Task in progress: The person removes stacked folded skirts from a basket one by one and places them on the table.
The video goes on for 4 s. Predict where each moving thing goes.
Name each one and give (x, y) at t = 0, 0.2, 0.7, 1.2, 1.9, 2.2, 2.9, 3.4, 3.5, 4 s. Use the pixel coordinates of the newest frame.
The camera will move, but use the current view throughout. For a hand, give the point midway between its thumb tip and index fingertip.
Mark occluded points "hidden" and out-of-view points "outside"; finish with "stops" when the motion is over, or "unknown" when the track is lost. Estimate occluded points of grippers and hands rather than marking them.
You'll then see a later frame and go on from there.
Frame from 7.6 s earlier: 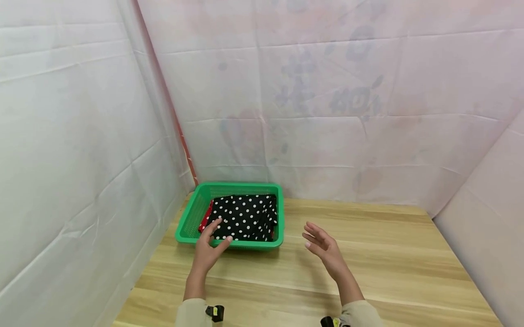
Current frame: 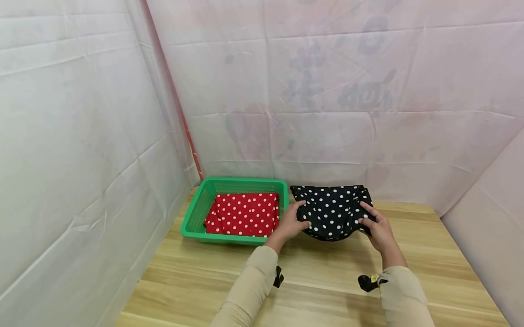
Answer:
black polka-dot folded skirt: (332, 211) (332, 211) (329, 214) (329, 218) (331, 221) stops
left hand: (314, 213) (319, 214) (315, 218) (311, 223) (321, 228) (323, 227) (319, 231) (303, 228) (298, 228) (278, 226)
right hand: (366, 211) (364, 209) (361, 214) (363, 222) (374, 222) (372, 221) (362, 229) (349, 229) (346, 229) (326, 225)

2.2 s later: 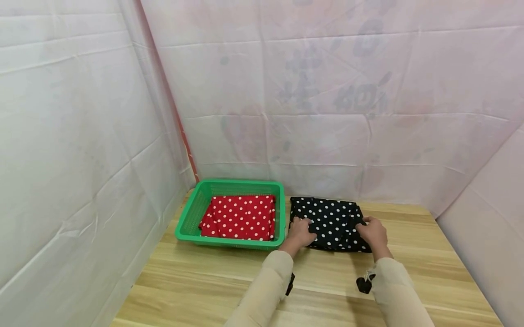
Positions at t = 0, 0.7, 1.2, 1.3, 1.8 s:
left hand: (319, 230) (316, 233) (299, 230) (294, 230) (274, 228)
right hand: (369, 224) (359, 232) (346, 232) (342, 232) (323, 228)

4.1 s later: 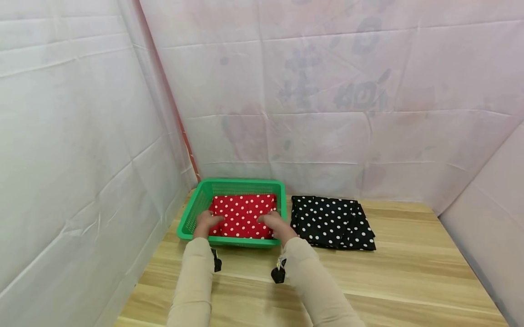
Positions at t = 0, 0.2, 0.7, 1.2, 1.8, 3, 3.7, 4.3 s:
red polka-dot folded skirt: (242, 216) (242, 216) (241, 216) (240, 215) (241, 215) (238, 213) (243, 211) (259, 224)
left hand: (220, 218) (221, 224) (224, 225) (220, 222) (216, 218) (209, 208) (210, 213) (228, 229)
right hand: (267, 219) (265, 223) (265, 220) (261, 217) (258, 219) (268, 212) (279, 208) (300, 223)

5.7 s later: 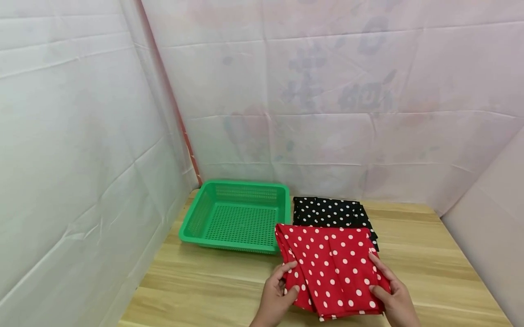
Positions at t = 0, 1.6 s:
red polka-dot folded skirt: (331, 270) (342, 287)
left hand: (304, 277) (305, 291)

